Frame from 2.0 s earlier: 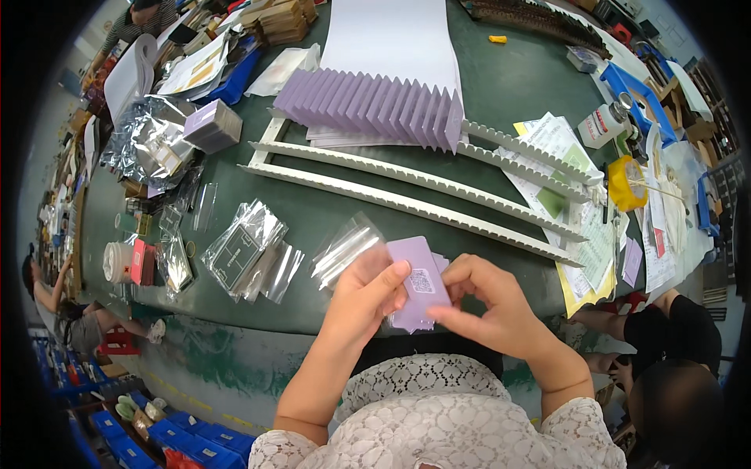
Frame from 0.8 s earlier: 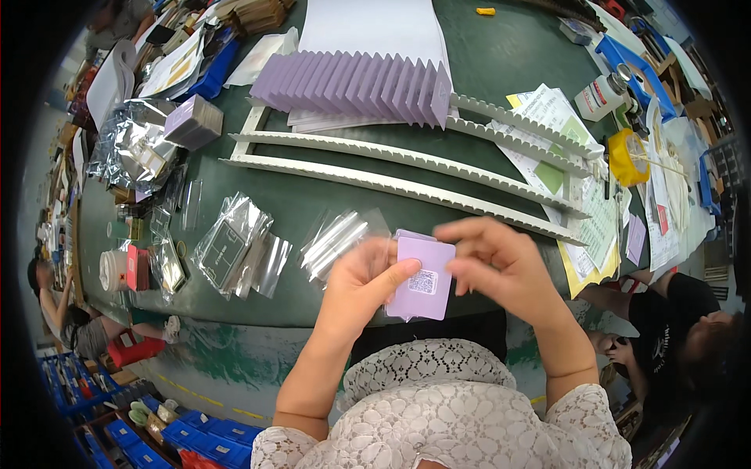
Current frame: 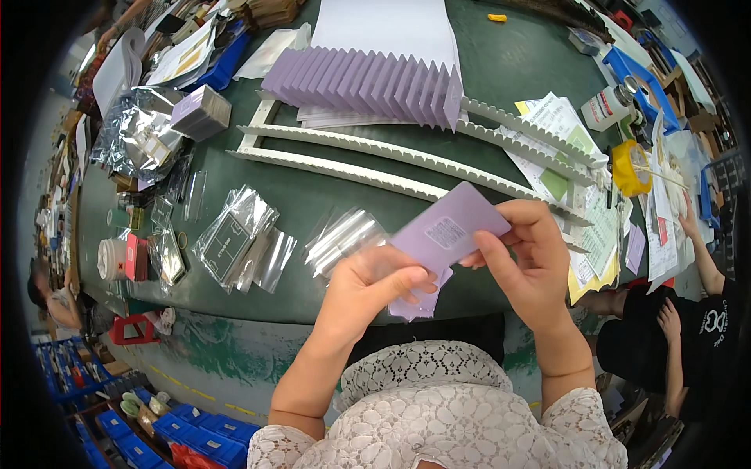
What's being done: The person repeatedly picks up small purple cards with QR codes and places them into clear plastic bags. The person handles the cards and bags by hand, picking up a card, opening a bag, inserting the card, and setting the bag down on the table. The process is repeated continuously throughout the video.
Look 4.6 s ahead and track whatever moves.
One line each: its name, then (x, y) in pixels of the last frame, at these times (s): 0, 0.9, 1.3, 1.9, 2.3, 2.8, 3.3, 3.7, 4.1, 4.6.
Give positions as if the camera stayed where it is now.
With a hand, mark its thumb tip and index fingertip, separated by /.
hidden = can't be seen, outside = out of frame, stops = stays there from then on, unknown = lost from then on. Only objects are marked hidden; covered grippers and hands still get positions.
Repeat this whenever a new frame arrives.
purple QR code card: (451, 231) (414, 265) (414, 265) (414, 265) (414, 265) (414, 265) (414, 265) hidden hidden hidden
purple QR code card: (453, 98) (459, 95) (440, 192) (418, 248) (429, 240) (452, 232) (458, 230) (415, 273) (418, 286) (418, 286)
purple QR code card: hidden hidden (442, 95) (442, 95) (442, 95) (442, 95) (442, 95) (442, 95) (445, 91) (432, 218)
bunch of clear plastic bags: (381, 267) (328, 231) (356, 249) (377, 235) (371, 236) (356, 258) (393, 273) (380, 254) (351, 240) (366, 241)
left hand: (421, 273)/(422, 268) (360, 239)/(363, 232) (390, 243)/(401, 231) (408, 242)/(425, 234) (404, 246)/(411, 237) (384, 260)/(392, 256) (410, 269)/(411, 266) (416, 267)/(411, 256) (376, 239)/(387, 231) (409, 253)/(409, 232)
right hand: (482, 241)/(488, 216) (461, 135)/(473, 75) (443, 248)/(437, 140) (439, 336)/(411, 326) (476, 284)/(462, 259) (483, 242)/(471, 222) (478, 246)/(476, 233) (445, 276)/(427, 231) (449, 129)/(458, 60) (445, 274)/(438, 195)

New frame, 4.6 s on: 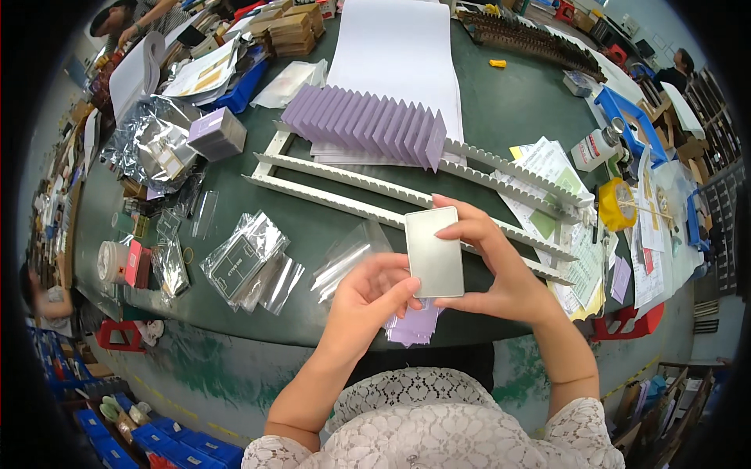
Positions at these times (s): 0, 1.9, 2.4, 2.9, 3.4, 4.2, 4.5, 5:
purple QR code card: (434, 252) (460, 245) (442, 256) (420, 259) (412, 306) (418, 311) stops
purple QR code card: (437, 141) (437, 141) (437, 141) (437, 141) (437, 141) (436, 253) (449, 257) (457, 256)
bunch of clear plastic bags: (373, 270) (390, 291) (393, 296) (383, 292) (376, 290) (382, 275) (370, 280) (401, 305)
left hand: (412, 282)/(412, 264) (413, 286)/(417, 289) (404, 285)/(407, 288) (397, 283)/(395, 282) (381, 275)/(393, 272) (412, 283)/(409, 260) (382, 263)/(393, 256) (418, 300)/(420, 294)
right hand: (443, 302)/(441, 232) (471, 271)/(469, 259) (466, 281)/(462, 268) (432, 311)/(417, 275) (439, 307)/(427, 275) (445, 294)/(443, 236) (467, 275)/(464, 242) (473, 277)/(461, 266)

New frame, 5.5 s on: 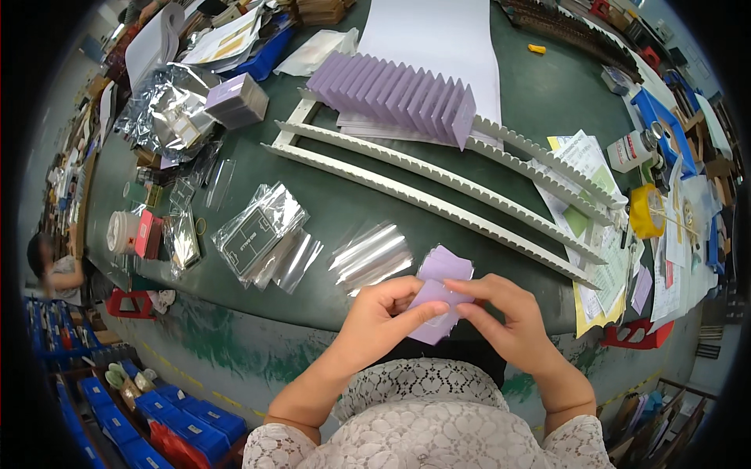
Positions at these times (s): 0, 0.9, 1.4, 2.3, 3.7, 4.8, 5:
purple QR code card: (466, 116) (466, 116) (466, 116) (468, 110) (484, 241) (438, 295) (438, 295)
bunch of clear plastic bags: hidden (372, 252) (391, 246) (366, 240) (411, 274) (365, 254) (365, 258)
left hand: (433, 303)/(433, 298) (354, 260)/(349, 258) (374, 226)/(370, 219) (380, 228)/(392, 223) (447, 293)/(446, 290) (397, 250)/(396, 248) (403, 267)/(393, 256)
right hand: (463, 315)/(452, 283) (414, 271)/(402, 244) (430, 233)/(428, 229) (459, 144)/(465, 82) (496, 262)/(482, 272) (474, 149)/(487, 94) (446, 134)/(450, 74)

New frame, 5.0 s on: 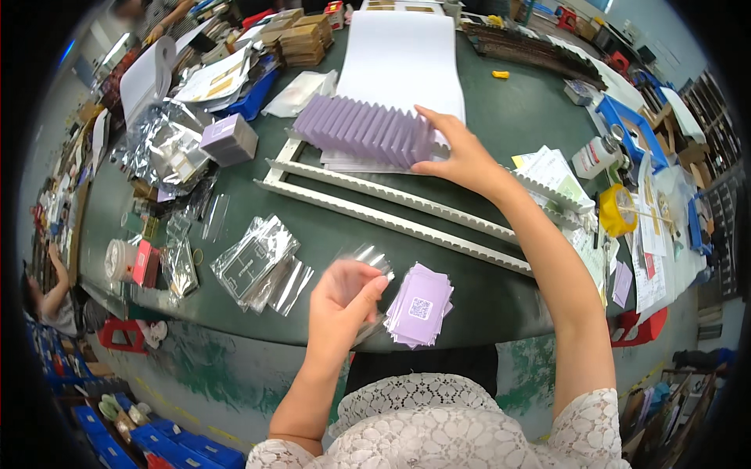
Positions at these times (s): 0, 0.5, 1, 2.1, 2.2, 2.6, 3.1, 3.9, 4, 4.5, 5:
purple QR code card: (421, 140) (442, 262) (440, 284) (451, 268) (445, 273) (429, 293) (430, 309) stops
purple QR code card: hidden (417, 144) (417, 144) (417, 144) (417, 144) (417, 144) (417, 144) (434, 277) (433, 278) (427, 260) (469, 255)
bunch of clear plastic bags: (352, 279) (343, 266) (370, 285) (378, 280) (383, 283) (385, 283) (343, 279) (388, 278) (390, 279) (374, 274) (371, 285)
left hand: (386, 285)/(377, 276) (356, 281)/(345, 259) (410, 295)/(413, 282) (417, 295)/(406, 279) (421, 296)/(411, 284) (415, 297)/(408, 287) (363, 269)/(367, 270) (413, 284)/(423, 273) (417, 286)/(426, 273) (405, 279)/(411, 265) (392, 285)/(404, 288)
right hand: (419, 166)/(419, 112) (443, 313)/(452, 246) (460, 302)/(454, 272) (463, 285)/(453, 281) (461, 287)/(452, 278) (450, 307)/(443, 256) (443, 197)/(452, 141) (455, 276)/(456, 219) (460, 274)/(455, 226) (462, 313)/(444, 301) (484, 271)/(488, 256)

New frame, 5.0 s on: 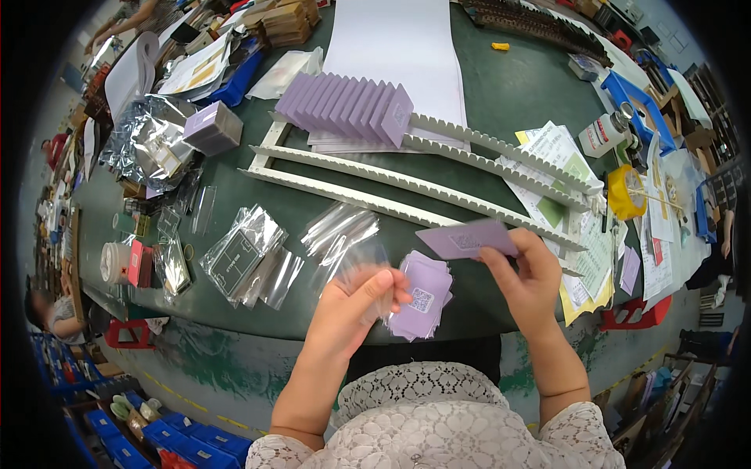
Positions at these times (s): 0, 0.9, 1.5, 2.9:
purple QR code card: (467, 240) (418, 276) (412, 293) (412, 293)
purple QR code card: (398, 115) (398, 115) (398, 112) (445, 257)
left hand: (383, 274)/(397, 277) (413, 282)/(396, 275) (381, 275)/(380, 263) (411, 289)/(411, 284)
right hand: (484, 258)/(489, 241) (454, 275)/(440, 239) (393, 140)/(395, 76) (456, 279)/(449, 259)

